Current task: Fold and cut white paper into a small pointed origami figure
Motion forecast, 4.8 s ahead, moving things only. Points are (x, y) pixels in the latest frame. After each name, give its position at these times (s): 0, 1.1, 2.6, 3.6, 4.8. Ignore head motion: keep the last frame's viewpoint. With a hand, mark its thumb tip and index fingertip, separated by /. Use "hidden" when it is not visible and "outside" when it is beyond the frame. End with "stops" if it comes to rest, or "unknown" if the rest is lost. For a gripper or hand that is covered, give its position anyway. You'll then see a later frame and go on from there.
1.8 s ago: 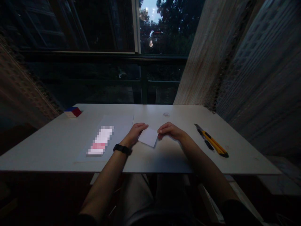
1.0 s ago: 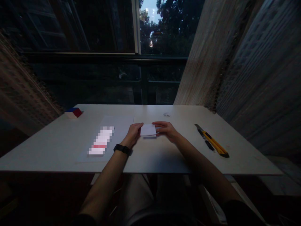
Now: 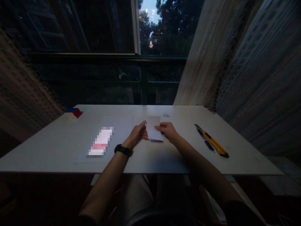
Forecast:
small folded white paper: (154, 129) (149, 124) (150, 124) (151, 126) (153, 127)
left hand: (147, 123)/(149, 130) (148, 125)/(145, 131) (151, 128)/(150, 129) stops
right hand: (155, 128)/(156, 128) (152, 137)/(149, 133) (157, 126)/(157, 123) (157, 127)/(156, 124) (156, 128)/(156, 125)

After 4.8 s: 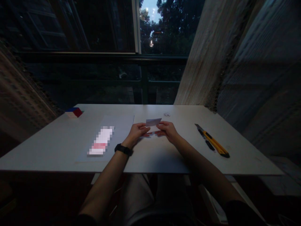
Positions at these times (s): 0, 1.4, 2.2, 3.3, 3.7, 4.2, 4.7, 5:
small folded white paper: (153, 126) (152, 140) stops
right hand: (157, 127)/(156, 125) (155, 132)/(154, 128) (154, 127)/(154, 124) (153, 129)/(152, 124) (155, 130)/(153, 125) (154, 131)/(153, 126) (155, 133)/(154, 129) (155, 134)/(154, 130)

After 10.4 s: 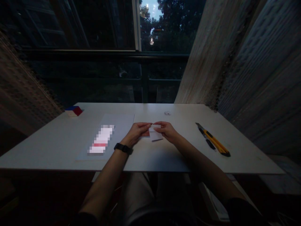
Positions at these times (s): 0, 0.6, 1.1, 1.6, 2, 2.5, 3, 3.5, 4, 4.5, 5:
small folded white paper: (155, 132) (155, 131) (155, 131) (154, 131) (153, 131) (155, 131) (155, 131) (153, 127) (152, 130) (155, 130) (163, 124)
left hand: (151, 126)/(152, 124) (153, 127)/(151, 129) (153, 128)/(150, 129) (153, 129)/(151, 123) (152, 129)/(150, 123) (153, 129)/(152, 124) (152, 129)/(151, 121) (150, 125)/(147, 119) (153, 130)/(152, 131) (153, 130)/(150, 133) (150, 125)/(151, 125)
right hand: (155, 130)/(154, 125) (155, 127)/(155, 123) (154, 127)/(154, 123) (153, 128)/(153, 123) (153, 129)/(152, 123) (155, 131)/(154, 122) (159, 132)/(159, 123) (162, 125)/(161, 123) (156, 129)/(158, 132) (157, 128)/(161, 131) (165, 123)/(168, 126)

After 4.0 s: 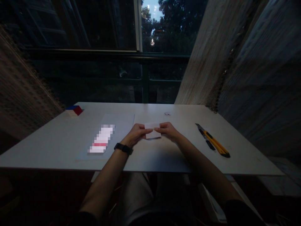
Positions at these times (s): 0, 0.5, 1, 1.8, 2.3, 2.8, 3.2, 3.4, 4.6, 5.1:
small folded white paper: (152, 131) (155, 130) (163, 125) (155, 134) (155, 131) (156, 132) (155, 136) (158, 135) (153, 135) (148, 124)
left hand: (153, 131)/(152, 131) (153, 131)/(150, 134) (150, 125)/(151, 125) (155, 133)/(154, 124) (154, 130)/(153, 125) (152, 127)/(152, 130) (153, 130)/(153, 131) (153, 130)/(153, 131) (150, 126)/(149, 131) (145, 120)/(145, 123)
right hand: (156, 129)/(158, 133) (157, 128)/(161, 132) (165, 123)/(168, 126) (156, 129)/(154, 124) (159, 126)/(157, 122) (157, 124)/(156, 127) (155, 129)/(157, 132) (157, 129)/(158, 130) (158, 131)/(158, 131) (158, 130)/(155, 119)

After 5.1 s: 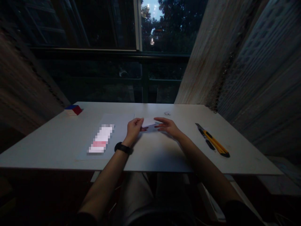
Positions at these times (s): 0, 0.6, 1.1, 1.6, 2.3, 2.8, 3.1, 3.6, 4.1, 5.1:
small folded white paper: (148, 124) (153, 129) (152, 125) (154, 127) (153, 126) stops
left hand: (145, 120)/(145, 123) (150, 125)/(149, 124) (151, 126)/(149, 123) (152, 127)/(152, 126) (152, 128)/(152, 125) (151, 127)/(150, 127) (150, 126)/(151, 125) (148, 125)/(147, 123) (148, 124)/(147, 124) (147, 122)/(148, 125)
right hand: (158, 130)/(155, 119) (155, 137)/(151, 132) (155, 128)/(152, 130) (153, 127)/(154, 127) (156, 123)/(160, 122) (155, 126)/(155, 123) (155, 125)/(155, 124) stops

